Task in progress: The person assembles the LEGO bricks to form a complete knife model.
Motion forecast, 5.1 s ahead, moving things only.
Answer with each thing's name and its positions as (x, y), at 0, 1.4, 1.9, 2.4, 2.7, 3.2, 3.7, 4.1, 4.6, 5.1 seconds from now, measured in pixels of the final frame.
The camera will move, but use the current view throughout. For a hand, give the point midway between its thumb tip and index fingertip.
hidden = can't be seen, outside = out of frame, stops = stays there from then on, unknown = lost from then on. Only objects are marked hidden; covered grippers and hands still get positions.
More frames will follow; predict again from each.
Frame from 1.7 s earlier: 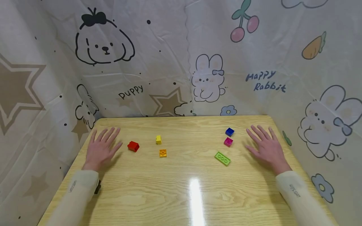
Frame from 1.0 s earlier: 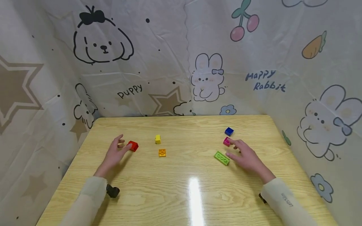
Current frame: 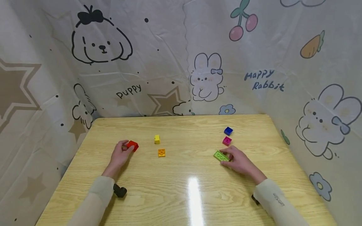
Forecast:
red LEGO brick: (132, 146) (134, 145) (133, 144) (145, 147) (156, 151) (172, 162) (180, 166) (182, 166) stops
left hand: (132, 142) (135, 143) (135, 142) (147, 145) (157, 150) (172, 160) (181, 164) stops

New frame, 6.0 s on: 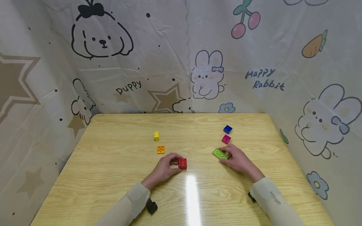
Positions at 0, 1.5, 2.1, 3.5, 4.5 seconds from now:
lime green LEGO plate: (221, 154) (222, 142) (219, 144) (207, 150) (187, 157)
right hand: (218, 153) (219, 141) (220, 142) (207, 148) (188, 155)

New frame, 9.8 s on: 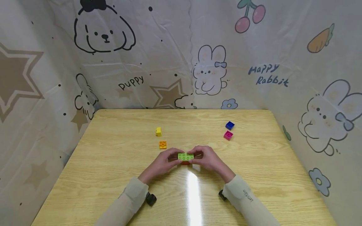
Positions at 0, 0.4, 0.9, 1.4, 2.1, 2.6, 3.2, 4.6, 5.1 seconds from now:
yellow LEGO brick: (159, 132) (159, 132) (159, 132) (159, 132) (159, 132) (159, 130) (161, 129) (181, 150) (182, 152)
left hand: (183, 155) (183, 156) (182, 154) (165, 129) (159, 127) (161, 129) (163, 129) (183, 149) (185, 152)

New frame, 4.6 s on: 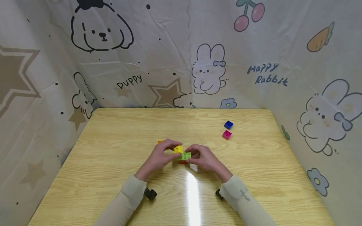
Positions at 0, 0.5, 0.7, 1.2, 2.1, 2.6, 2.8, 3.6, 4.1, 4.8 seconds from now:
yellow LEGO brick: (178, 149) (180, 152) (181, 152) (182, 153) (183, 154) (183, 154) stops
left hand: (181, 148) (183, 151) (184, 152) (185, 153) (185, 154) stops
right hand: (185, 155) (185, 155) (185, 155) (186, 155) (185, 155) (186, 155) (186, 155) (186, 155) (187, 155) (224, 128)

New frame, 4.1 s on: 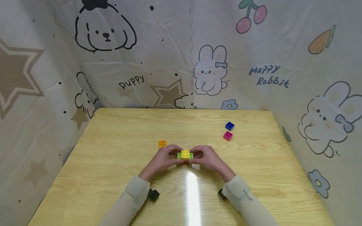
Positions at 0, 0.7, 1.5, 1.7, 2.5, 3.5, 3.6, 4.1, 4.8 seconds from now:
magenta LEGO brick: (228, 136) (228, 136) (226, 131) (221, 129) (196, 144) (189, 152) stops
right hand: (188, 156) (225, 129) (223, 129) (217, 129) (195, 143) (186, 153) stops

